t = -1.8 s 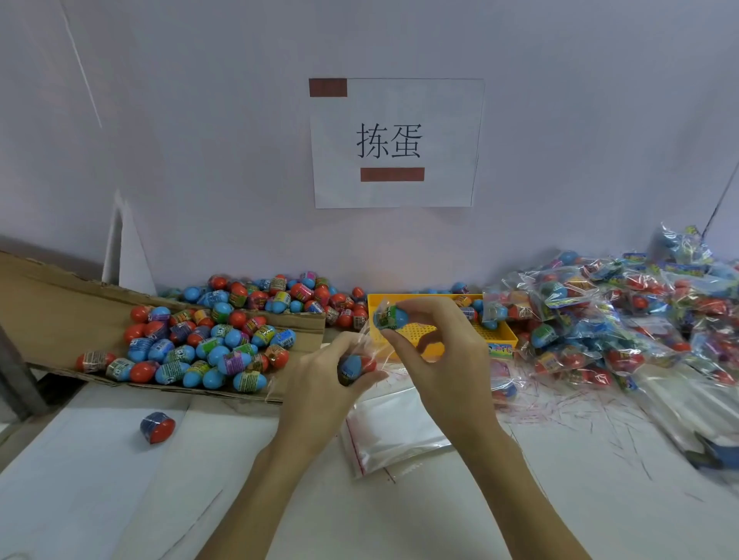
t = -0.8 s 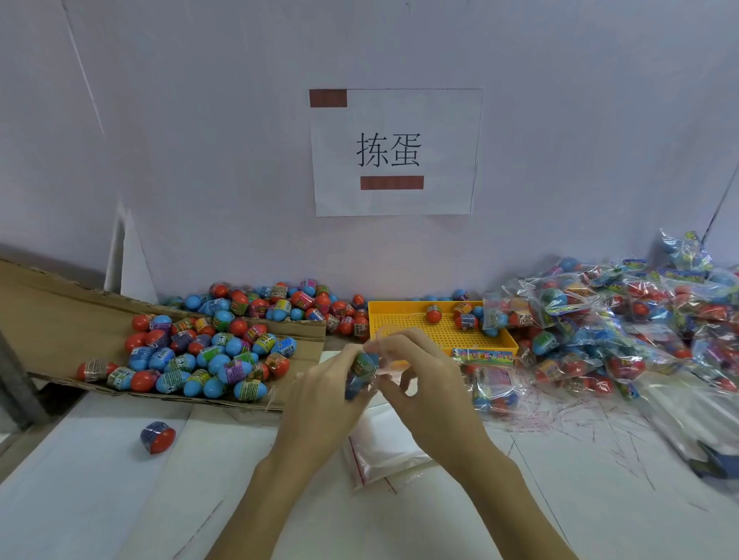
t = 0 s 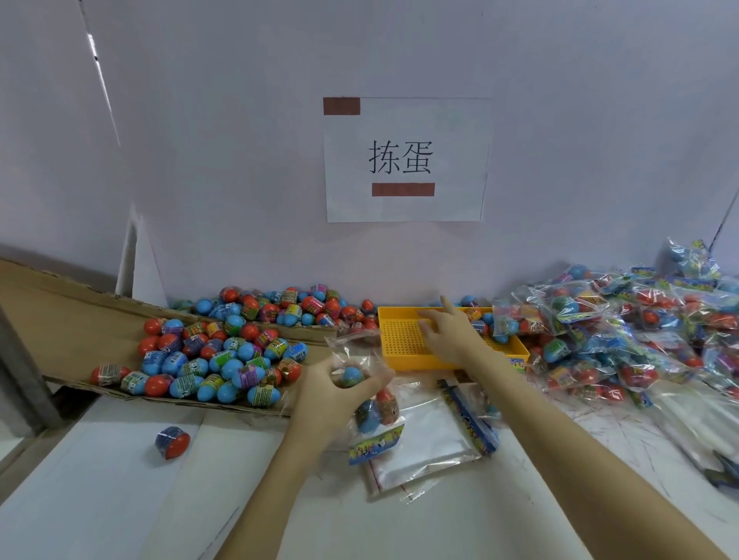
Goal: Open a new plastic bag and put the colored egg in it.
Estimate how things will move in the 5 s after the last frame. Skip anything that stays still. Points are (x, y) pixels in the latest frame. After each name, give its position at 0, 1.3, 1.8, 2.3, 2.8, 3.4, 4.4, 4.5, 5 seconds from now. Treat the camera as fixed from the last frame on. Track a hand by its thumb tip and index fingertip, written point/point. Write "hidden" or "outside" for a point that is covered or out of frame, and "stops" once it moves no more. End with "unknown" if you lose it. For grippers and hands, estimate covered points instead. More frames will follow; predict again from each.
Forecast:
clear plastic bag of toy eggs: (365, 398) (380, 403) (381, 400) (384, 387) (397, 405) (406, 421) stops
blue toy egg with green label: (350, 376) (375, 387) (374, 389) (367, 378) (380, 389) (390, 405) stops
red toy egg: hidden (389, 355) (399, 360) (391, 373) (407, 384) hidden hidden hidden hidden
left hand: (391, 369)/(367, 372) (416, 387)/(386, 352) (415, 388)/(384, 355) (402, 372)/(373, 347) (359, 350)/(361, 352) (368, 352)/(381, 363) (378, 369)/(389, 360) (380, 370)/(392, 362) (380, 374)/(394, 367)
right hand: (420, 324)/(419, 315) (408, 360)/(390, 329) (395, 365)/(388, 353) (411, 343)/(418, 321) (420, 348)/(413, 357) (399, 358)/(399, 350) (390, 365)/(390, 356) stops

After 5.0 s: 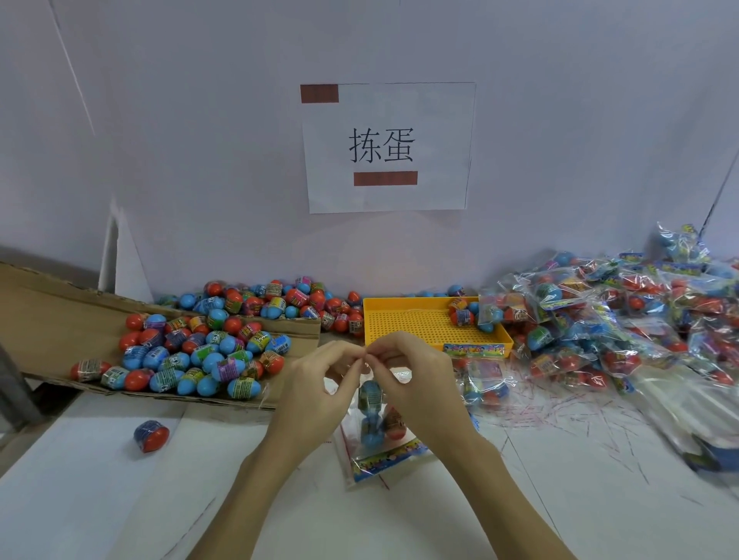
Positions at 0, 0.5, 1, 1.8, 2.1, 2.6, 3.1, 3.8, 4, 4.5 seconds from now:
clear plastic bag of toy eggs: (380, 416) (376, 415) (377, 415) (324, 387) (331, 388) (349, 398) (355, 390) (368, 397) (368, 399) (372, 404)
blue toy egg with green label: (369, 397) (365, 395) (368, 395) (313, 374) (322, 374) (341, 383) (343, 379) (353, 381) (354, 382) (356, 386)
red toy egg: hidden hidden hidden (337, 370) (345, 371) (367, 382) (368, 373) (377, 375) (377, 375) (380, 381)
left hand: (357, 364)/(371, 357) (357, 362)/(369, 349) (355, 359)/(365, 347) (300, 341)/(304, 331) (310, 342)/(315, 332) (330, 347)/(337, 336) (325, 342)/(330, 331) (334, 359)/(335, 347) (334, 360)/(336, 346) (329, 372)/(337, 361)
right hand: (370, 358)/(368, 350) (365, 359)/(365, 349) (365, 358)/(365, 349) (487, 327)/(487, 327) (450, 339)/(452, 340) (442, 341)/(433, 335) (392, 348)/(382, 346) (401, 355)/(398, 351) (400, 357)/(395, 349) (409, 361)/(399, 354)

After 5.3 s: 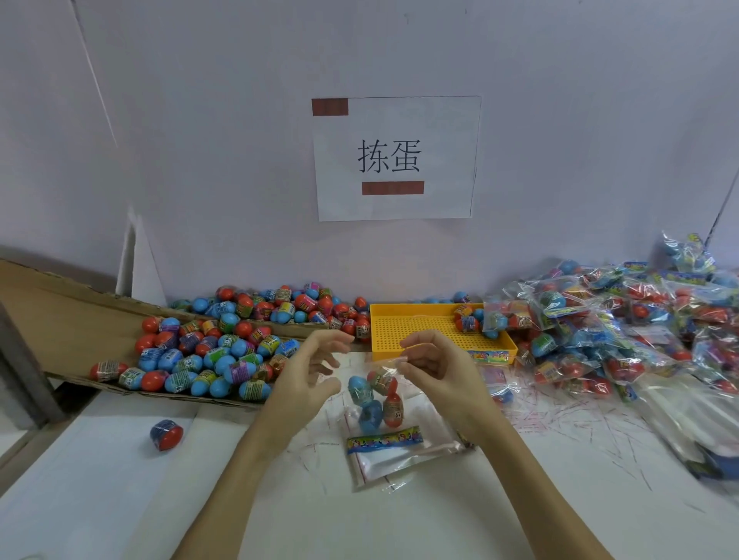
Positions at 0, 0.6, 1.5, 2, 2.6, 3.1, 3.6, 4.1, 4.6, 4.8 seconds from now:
clear plastic bag of toy eggs: (378, 403) (365, 390) (373, 391) (375, 392) (385, 345) (370, 385) (357, 369) (353, 358) (370, 374) (370, 371)
blue toy egg with green label: (360, 390) (345, 396) (356, 404) (357, 405) (394, 372) (383, 406) (374, 389) (378, 374) (390, 367) (390, 365)
red toy egg: (382, 381) (354, 372) (352, 378) (352, 379) (356, 396) (360, 410) (350, 396) (360, 385) (391, 390) (391, 387)
left hand: (345, 378)/(353, 343) (347, 347)/(350, 339) (358, 351)/(357, 357) (350, 348)/(351, 355) (361, 357)/(354, 337) (346, 344)/(359, 353) (326, 336)/(341, 342) (317, 336)/(333, 348) (346, 334)/(357, 351) (341, 339)/(346, 353)
right hand: (397, 366)/(400, 347) (388, 361)/(382, 364) (394, 349)/(387, 357) (406, 339)/(394, 364) (408, 341)/(399, 356) (392, 353)/(393, 367) (413, 342)/(404, 366) (400, 350)/(387, 351) (398, 341)/(392, 361) (399, 338)/(393, 349)

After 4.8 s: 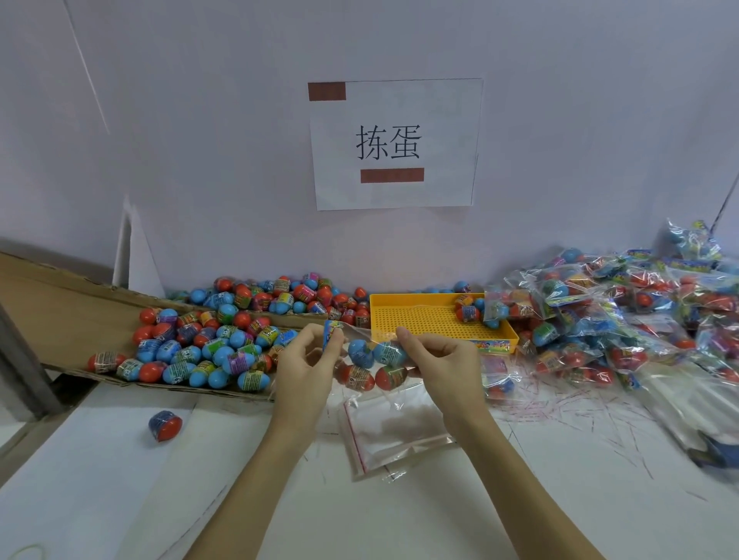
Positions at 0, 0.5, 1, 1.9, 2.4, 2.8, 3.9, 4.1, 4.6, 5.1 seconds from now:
clear plastic bag of toy eggs: (369, 361) (384, 368) (369, 398) (364, 357) (362, 352) (370, 368) (370, 379) (378, 404) (362, 376) (371, 388)
blue toy egg with green label: (389, 354) (402, 358) (378, 372) (372, 376) (368, 378) (388, 391) (394, 363) (385, 378) (368, 348) (353, 373)
red toy egg: (390, 376) (406, 383) (395, 385) (395, 363) (395, 350) (393, 365) (375, 345) (363, 374) (344, 352) (346, 396)
left hand: (340, 329)/(344, 343) (354, 337)/(361, 343) (341, 347)/(362, 340) (349, 328)/(357, 328) (350, 333)/(346, 328) (351, 332)/(353, 339) (312, 340)/(326, 323) (362, 339)/(374, 351) (332, 331)/(335, 337) (336, 339)/(344, 338)
right hand: (399, 328)/(392, 338) (414, 329)/(403, 359) (374, 347)/(370, 348) (383, 335)/(365, 350) (376, 356)/(388, 304) (397, 337)/(387, 348) (389, 335)/(383, 351) (385, 339)/(386, 379) (376, 349)/(368, 357) (393, 334)/(389, 374)

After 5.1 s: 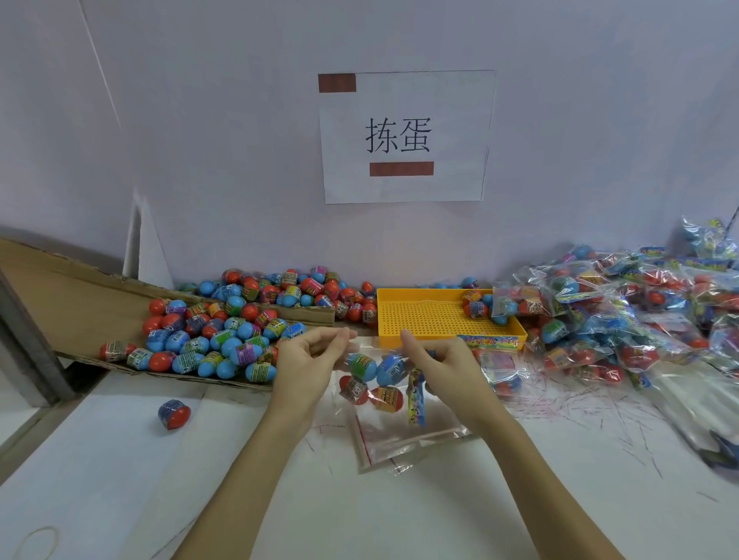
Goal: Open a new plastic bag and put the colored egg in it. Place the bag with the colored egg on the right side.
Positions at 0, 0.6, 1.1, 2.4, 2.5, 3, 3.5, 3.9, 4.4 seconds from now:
clear plastic bag of toy eggs: (379, 381) (389, 348) (395, 345) (376, 351) (389, 347) (693, 317) (693, 317) (693, 317) hidden
blue toy egg with green label: (360, 366) (372, 347) (375, 351) (360, 367) (373, 360) hidden hidden hidden hidden
red toy egg: (353, 389) (372, 366) (382, 371) (383, 377) (395, 369) hidden hidden hidden hidden
clear plastic bag of toy eggs: (498, 368) (498, 368) (498, 368) (498, 368) (498, 368) (498, 368) (490, 357) (455, 327) (561, 295)
left hand: (344, 332)/(352, 331) (356, 323)/(358, 329) (364, 337)/(370, 352) (343, 335)/(356, 346) (334, 332)/(351, 341) (418, 373)/(418, 350) (363, 372)/(368, 338) (359, 366)/(377, 357) (382, 375)/(391, 372)
right hand: (402, 328)/(396, 368) (420, 334)/(412, 351) (428, 315)/(423, 344) (394, 353)/(388, 373) (408, 342)/(401, 360) (394, 363)/(383, 330) (462, 359)/(479, 345) (440, 339)/(455, 316) (496, 313)/(478, 321)

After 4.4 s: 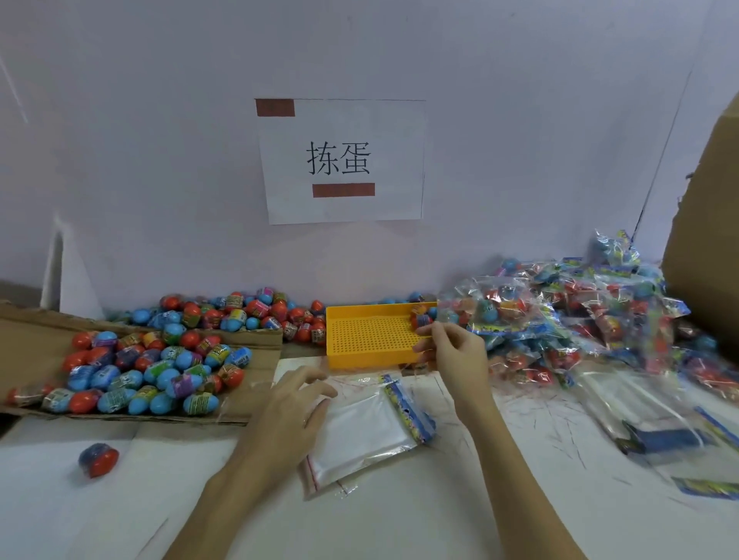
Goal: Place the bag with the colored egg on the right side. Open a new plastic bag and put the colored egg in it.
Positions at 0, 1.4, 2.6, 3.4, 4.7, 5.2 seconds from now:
empty clear plastic bag with printed header: (365, 427) (329, 400) (322, 381) (316, 376) (289, 378) (301, 393)
red toy egg with blue label: hidden hidden (413, 324) (413, 324) hidden (389, 311)
left hand: (328, 396)/(338, 392) (321, 368)/(319, 373) (320, 379)/(318, 367) (314, 369)/(315, 360) (309, 368)/(293, 351) (318, 377)/(305, 362)
right hand: (436, 326)/(419, 335) (356, 341)/(356, 333) (347, 352)/(349, 359) (345, 355)/(327, 358) (400, 334)/(391, 309) (385, 313)/(388, 304)

